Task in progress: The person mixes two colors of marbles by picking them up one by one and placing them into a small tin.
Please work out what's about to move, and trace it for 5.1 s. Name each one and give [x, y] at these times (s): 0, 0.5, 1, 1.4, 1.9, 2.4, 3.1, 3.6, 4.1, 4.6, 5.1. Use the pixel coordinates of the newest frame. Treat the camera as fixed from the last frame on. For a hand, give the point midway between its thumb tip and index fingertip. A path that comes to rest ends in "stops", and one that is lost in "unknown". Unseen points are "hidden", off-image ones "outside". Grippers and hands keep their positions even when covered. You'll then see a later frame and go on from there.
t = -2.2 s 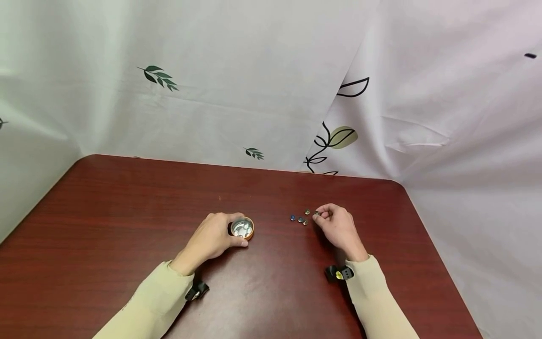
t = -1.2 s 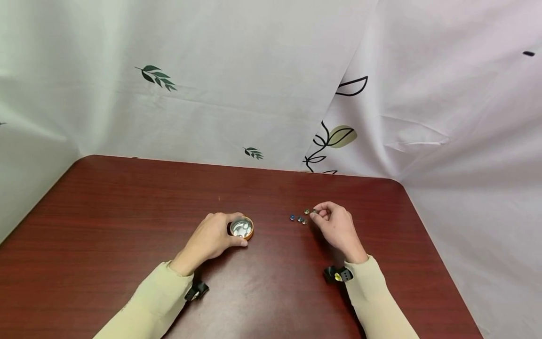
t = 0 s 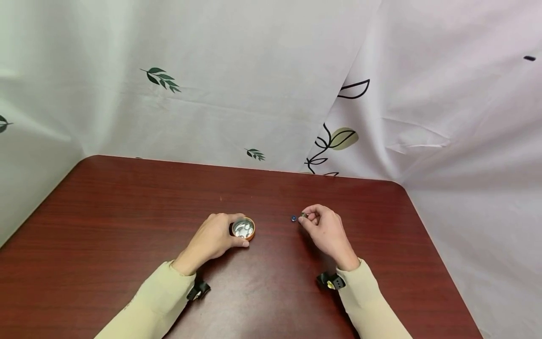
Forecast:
green glass marble: [303, 215] [294, 215] [285, 216] [275, 219] [265, 220] [256, 223] [249, 224] hidden hidden hidden hidden
yellow-green glass marble: [305, 224] [305, 224] [305, 224] [305, 224] [305, 224] [310, 225] [320, 229] [331, 232] [346, 237] [360, 241] [364, 247]
blue glass marble: hidden hidden hidden hidden hidden [304, 223] [312, 230] [322, 238] [332, 249] [342, 255] [341, 249]
right hand: [298, 219] [288, 219] [279, 221] [269, 222] [259, 224] [250, 226] [243, 228] [258, 219] [305, 204] [343, 203] [345, 202]

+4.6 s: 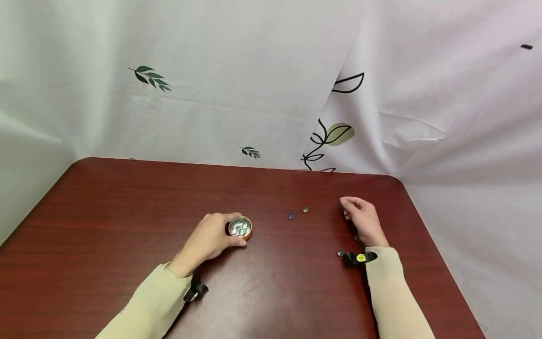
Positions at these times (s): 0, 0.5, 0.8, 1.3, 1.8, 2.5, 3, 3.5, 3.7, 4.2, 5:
yellow-green glass marble: [357, 237] [361, 244] [361, 244] [364, 255] [363, 249] [362, 241] [361, 241] [361, 241] [361, 241] [363, 238] hidden
blue glass marble: [340, 252] [339, 246] [342, 242] [346, 238] [353, 239] stops
right hand: [340, 200] [342, 198] [347, 199] [361, 253] [361, 251] [357, 247] [356, 247] [356, 247] [357, 247] [362, 245] [356, 238]

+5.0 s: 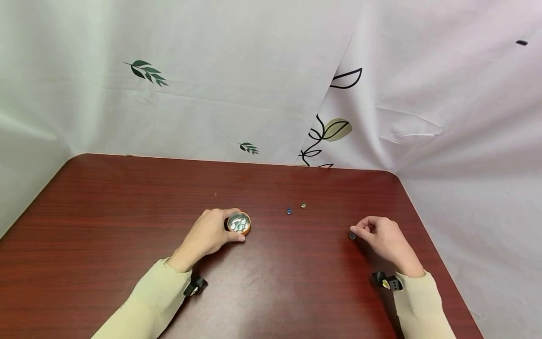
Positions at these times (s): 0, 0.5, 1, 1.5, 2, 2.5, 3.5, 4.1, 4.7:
right hand: [354, 233] [342, 228] [330, 224] [318, 221] [304, 220] [284, 222] [252, 223] [237, 223] [231, 222]

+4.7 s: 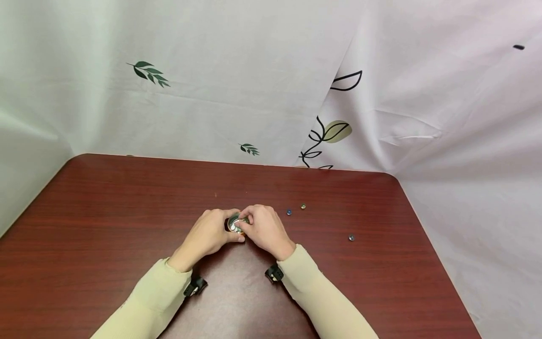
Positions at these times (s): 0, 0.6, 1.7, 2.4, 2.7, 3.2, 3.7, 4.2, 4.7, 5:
right hand: [232, 223] [233, 222] [241, 220] [257, 220] [266, 218] [286, 219] [302, 222] [322, 221] [336, 228] [342, 232]

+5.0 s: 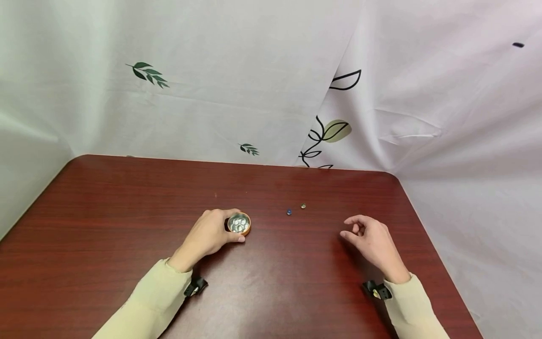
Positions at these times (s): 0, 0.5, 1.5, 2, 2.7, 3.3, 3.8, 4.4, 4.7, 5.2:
blue glass marble: [352, 237] [352, 237] [352, 236] [352, 237] [350, 233] [342, 229] [334, 224] [317, 221] [310, 220] [296, 219]
right hand: [342, 232] [349, 238] [351, 241] [350, 243] [349, 238] [341, 234] [331, 230] [314, 227] [307, 227] [292, 224]

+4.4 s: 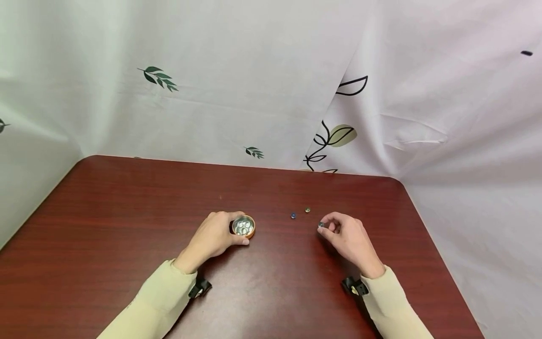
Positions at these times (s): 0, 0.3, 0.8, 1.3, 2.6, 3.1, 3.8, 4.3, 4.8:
blue glass marble: [322, 225] [314, 224] [301, 222] [287, 222] [258, 223] [250, 224] [246, 225] stops
right hand: [318, 231] [311, 230] [296, 227] [282, 226] [250, 228] [243, 229] [238, 228] stops

